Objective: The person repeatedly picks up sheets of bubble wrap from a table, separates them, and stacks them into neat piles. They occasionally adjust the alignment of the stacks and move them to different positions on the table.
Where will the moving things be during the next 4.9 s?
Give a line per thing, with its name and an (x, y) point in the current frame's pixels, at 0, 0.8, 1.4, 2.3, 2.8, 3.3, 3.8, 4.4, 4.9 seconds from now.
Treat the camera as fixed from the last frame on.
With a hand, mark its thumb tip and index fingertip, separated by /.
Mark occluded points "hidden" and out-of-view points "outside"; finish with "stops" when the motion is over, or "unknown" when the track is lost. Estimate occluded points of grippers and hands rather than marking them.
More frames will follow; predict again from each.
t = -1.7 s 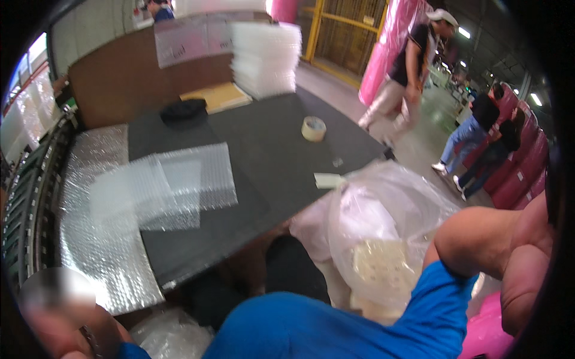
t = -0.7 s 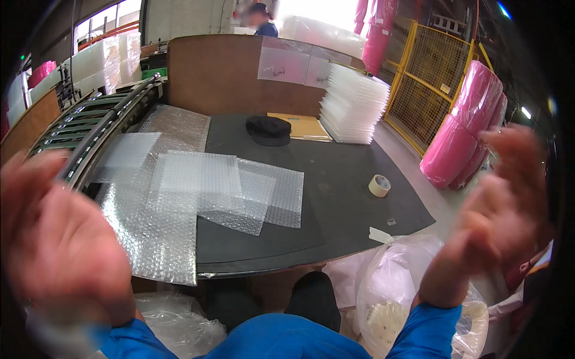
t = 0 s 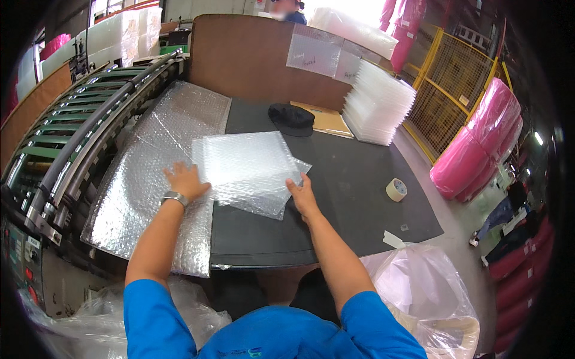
stack of bubble wrap sheets: (249, 171) (297, 228) (309, 240) (335, 194) (334, 200) (333, 188) (327, 185) (322, 184) (310, 183)
left hand: (206, 186)/(191, 166) (280, 188)/(275, 165) (281, 219)/(260, 207) (291, 218)/(283, 188) (297, 219)/(289, 193) (294, 214)/(289, 186) (295, 221)/(289, 193) (298, 218)/(291, 201) (287, 211)/(278, 192)
right hand: (289, 184)/(303, 177) (340, 245)/(360, 227) (324, 273)/(320, 263) (378, 225)/(382, 199) (366, 228)/(375, 209) (362, 228)/(371, 198) (357, 217)/(367, 191) (351, 216)/(358, 201) (339, 220)/(343, 210)

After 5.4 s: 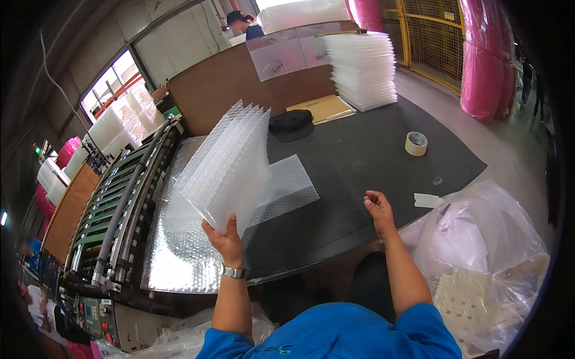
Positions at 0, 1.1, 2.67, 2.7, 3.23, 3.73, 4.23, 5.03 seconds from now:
stack of bubble wrap sheets: (228, 168) (239, 174) (309, 196) (313, 197) (435, 186) hidden hidden hidden
few loose bubble wrap sheets: hidden hidden hidden hidden (289, 200) (225, 218) outside outside
large clear plastic bag: (189, 337) (189, 337) (189, 337) (189, 337) (189, 337) (189, 337) outside (196, 349)
left hand: (232, 215)/(214, 211) (235, 226)/(214, 221) (278, 246)/(275, 228) (282, 251)/(278, 231) (248, 248)/(243, 238) (198, 275)/(198, 268) outside (206, 319)/(205, 311)
right hand: (366, 201)/(367, 192) (364, 204)/(363, 198) (346, 240)/(339, 223) (348, 238)/(340, 224) (461, 237)/(452, 229) (419, 249)/(423, 242) (362, 209)/(362, 192) (365, 219)/(365, 207)

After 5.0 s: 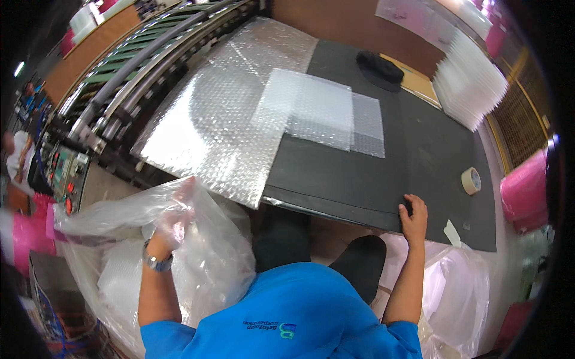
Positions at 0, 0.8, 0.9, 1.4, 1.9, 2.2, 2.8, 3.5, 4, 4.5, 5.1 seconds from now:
stack of bubble wrap sheets: (322, 112) (311, 113) (306, 109) (306, 109) (352, 111) (351, 130) (384, 134) (390, 138) (389, 136) (385, 140) (387, 133)
large clear plastic bag: (166, 256) (174, 244) (174, 241) (156, 224) stops
left hand: (193, 220)/(195, 209) (169, 239)/(169, 230) (167, 251)/(169, 240) (256, 107)/(247, 79) (321, 117)/(300, 90) (326, 123)/(301, 81) (348, 141)/(343, 117) (351, 142)/(349, 124) (351, 141)/(350, 124) (351, 144)/(349, 123) (347, 138)/(344, 121)
right hand: (402, 207)/(408, 196) (369, 116)/(378, 125) (364, 115)/(375, 123) (362, 123)/(370, 131) (396, 140)/(413, 127) (422, 150)/(434, 108) (416, 104)/(422, 76) (362, 60)/(366, 65) (363, 54)/(369, 66) (356, 60)/(370, 71) (464, 68)/(448, 80)

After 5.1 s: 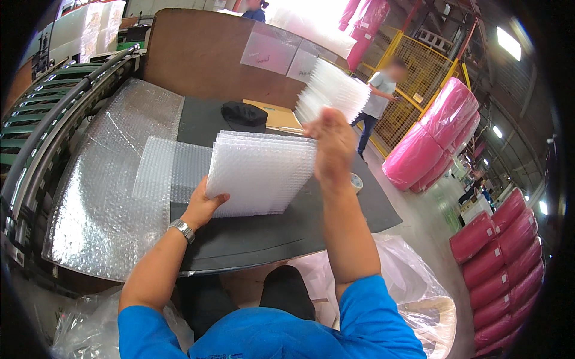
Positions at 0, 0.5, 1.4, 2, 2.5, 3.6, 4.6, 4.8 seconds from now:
stack of bubble wrap sheets: (261, 173) (251, 168) (210, 146) (226, 158) (331, 195) hidden hidden hidden
stack of bubble wrap sheets: (172, 171) (172, 171) (172, 171) (172, 171) (172, 171) (222, 186) (223, 182) (225, 178)
left hand: (229, 195)/(222, 179) (222, 191)/(214, 175) (180, 165)/(189, 166) (192, 173)/(202, 175) (231, 225)/(231, 204) (184, 184)/(169, 167) (210, 193)/(202, 183) (205, 186)/(197, 172)
right hand: (328, 111)/(314, 123) (292, 238)/(294, 232) (293, 241)/(294, 235) (283, 242)/(287, 228) (337, 234)/(340, 226) (353, 264)/(366, 262) (261, 178)/(266, 165) (267, 172)/(270, 161)

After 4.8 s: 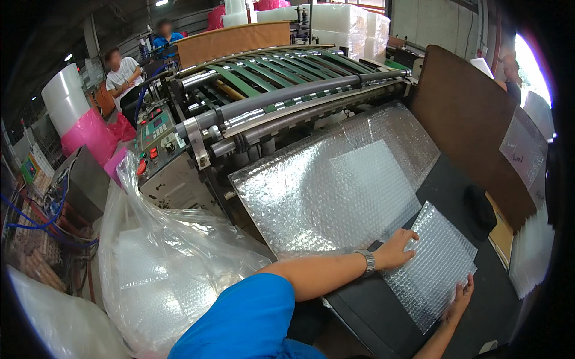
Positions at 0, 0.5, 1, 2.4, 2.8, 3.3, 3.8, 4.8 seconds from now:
stack of bubble wrap sheets: (431, 265) (431, 265) (445, 265) (423, 267) (422, 270) (425, 275) (428, 273) (453, 245)
left hand: (410, 252)/(414, 235) (410, 250)/(415, 231) (402, 260)/(407, 242) (405, 239)/(406, 216) (404, 247)/(404, 228) (407, 259)/(417, 241) (392, 241)/(398, 228) (417, 235)/(411, 201)
right hand: (459, 283)/(468, 274) (461, 289)/(468, 278) (465, 293)/(468, 281) (455, 287)/(459, 273) (453, 285)/(459, 271) (451, 288)/(464, 272) stops

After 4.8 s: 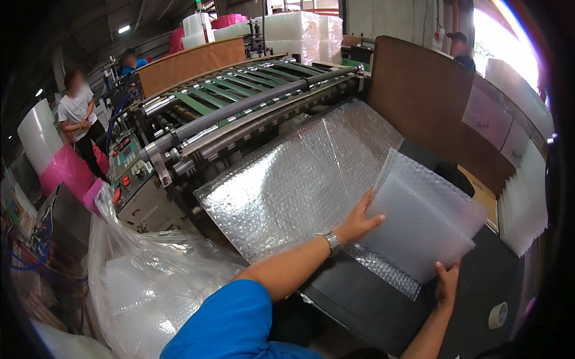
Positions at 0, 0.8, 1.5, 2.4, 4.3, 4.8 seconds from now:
stack of bubble wrap sheets: (422, 220) (427, 229) (406, 234) (413, 221) (412, 306) (410, 277)
left hand: (385, 218)/(374, 188) (387, 227)/(380, 197) (351, 226)/(361, 220) (375, 214)/(372, 199) (388, 275)/(398, 258) (384, 256)/(387, 244)
right hand: (439, 264)/(455, 242) (439, 259)/(453, 246) (427, 260)/(437, 245) (428, 253)/(438, 250) (393, 346)/(414, 333) (362, 352)/(360, 354)

